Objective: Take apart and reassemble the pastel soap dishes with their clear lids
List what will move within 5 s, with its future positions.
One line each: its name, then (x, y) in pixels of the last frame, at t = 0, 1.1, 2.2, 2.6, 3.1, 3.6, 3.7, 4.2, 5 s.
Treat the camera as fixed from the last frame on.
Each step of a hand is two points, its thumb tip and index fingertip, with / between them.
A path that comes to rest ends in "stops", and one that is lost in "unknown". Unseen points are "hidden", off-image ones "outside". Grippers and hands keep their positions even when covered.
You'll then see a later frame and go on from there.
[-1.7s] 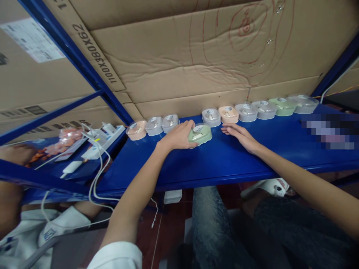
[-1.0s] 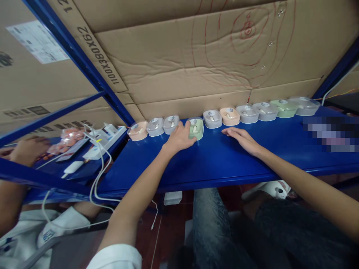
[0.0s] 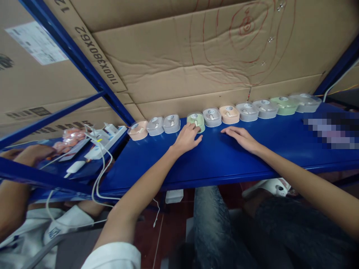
grey soap dish body: (172, 125) (172, 125) (186, 146) (213, 144) (214, 141) (216, 141) (216, 141) (216, 143) (213, 140)
clear soap dish lid: (172, 121) (172, 121) (188, 143) (212, 140) (214, 137) (216, 137) (216, 137) (217, 136) (235, 124)
left hand: (201, 135)/(200, 133) (192, 127)/(190, 122) (196, 130)/(191, 131) (218, 146)/(221, 137) (215, 152)/(216, 128) (216, 153)/(217, 129) (216, 154)/(218, 129) (217, 155)/(217, 124) (214, 152)/(211, 124)
right hand: (224, 130)/(220, 134) (224, 130)/(220, 134) (223, 132)/(220, 136) (218, 149)/(216, 129) (218, 149)/(217, 128) (218, 149)/(216, 127) (218, 149)/(216, 128) (219, 143)/(218, 129) (240, 119)/(238, 121)

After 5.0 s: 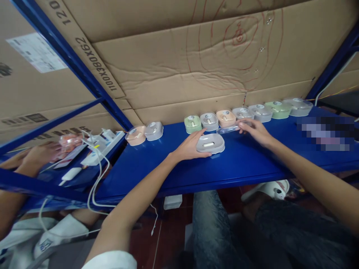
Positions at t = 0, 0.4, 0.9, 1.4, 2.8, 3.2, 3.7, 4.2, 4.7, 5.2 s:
clear soap dish lid: (231, 129) (240, 133) (241, 135) (236, 135) (242, 133) stops
right hand: (237, 124)/(235, 125) (241, 137)/(238, 127) (245, 142)/(238, 130) (230, 145)/(224, 126) (214, 150)/(209, 141) (213, 151)/(209, 141) (213, 152)/(209, 142) (213, 152)/(209, 142) (213, 153)/(210, 143) (213, 155)/(210, 141)

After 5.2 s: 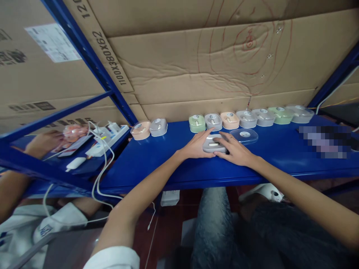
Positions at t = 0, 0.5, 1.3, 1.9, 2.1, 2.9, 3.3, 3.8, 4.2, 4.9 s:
grey soap dish body: (215, 144) (214, 145) (215, 145) (216, 145) (219, 142) (231, 139) (230, 139) (248, 146) (248, 152) (246, 150)
right hand: (215, 155)/(213, 142) (215, 154)/(213, 142) (215, 154)/(214, 145) (217, 156)/(215, 145) (219, 152)/(219, 140) (232, 146)/(230, 134) (230, 148)/(229, 136) (249, 153)/(247, 140) (251, 160)/(246, 146) (248, 160)/(243, 144)

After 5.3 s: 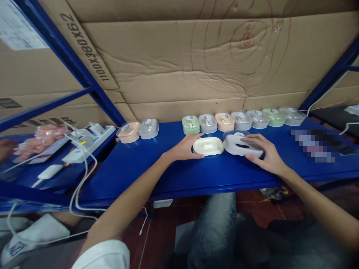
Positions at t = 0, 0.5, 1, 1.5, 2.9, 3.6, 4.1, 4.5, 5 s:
grey soap dish body: (243, 146) (210, 139) (208, 142) (208, 143) (207, 143) (207, 144) (208, 145) (208, 145) (211, 145)
clear soap dish lid: (236, 134) (236, 134) (236, 134) (236, 134) (236, 134) (236, 134) (236, 134) (243, 141) (246, 134)
cream soap dish base: (208, 146) (205, 152) (206, 154) (206, 154) hidden hidden hidden hidden hidden
left hand: (205, 158)/(205, 135) (203, 154)/(202, 127) (204, 154)/(205, 134) (203, 154)/(205, 135) (203, 154)/(203, 134) (202, 154)/(203, 136) (202, 154)/(202, 137) (202, 155)/(203, 137) (206, 156)/(204, 133)
right hand: (242, 154)/(239, 141) (213, 150)/(208, 135) (212, 153)/(207, 138) (211, 154)/(206, 139) (211, 153)/(206, 139) (211, 154)/(206, 141) (224, 143)/(220, 130) (239, 150)/(238, 137) (239, 140)/(240, 130)

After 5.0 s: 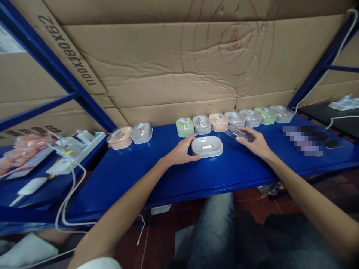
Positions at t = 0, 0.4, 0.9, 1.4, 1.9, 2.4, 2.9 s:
clear soap dish lid: (240, 134) (209, 137) (207, 143) (206, 143) (207, 143) (208, 144) (207, 146)
left hand: (202, 158)/(200, 135) (205, 159)/(201, 131) (207, 158)/(202, 132) (207, 158)/(203, 136) (207, 158)/(204, 136) (209, 159)/(208, 135) (205, 162)/(205, 141)
right hand: (234, 140)/(234, 130) (210, 145)/(211, 132) (208, 152)/(208, 137) (207, 155)/(207, 139) (208, 156)/(208, 140) (208, 160)/(205, 138) (211, 155)/(213, 134)

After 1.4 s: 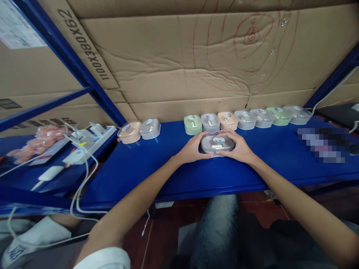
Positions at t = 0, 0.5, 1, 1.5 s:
right hand: (215, 154)/(216, 138) (216, 155)/(217, 138) (216, 159)/(213, 136) (219, 154)/(221, 133)

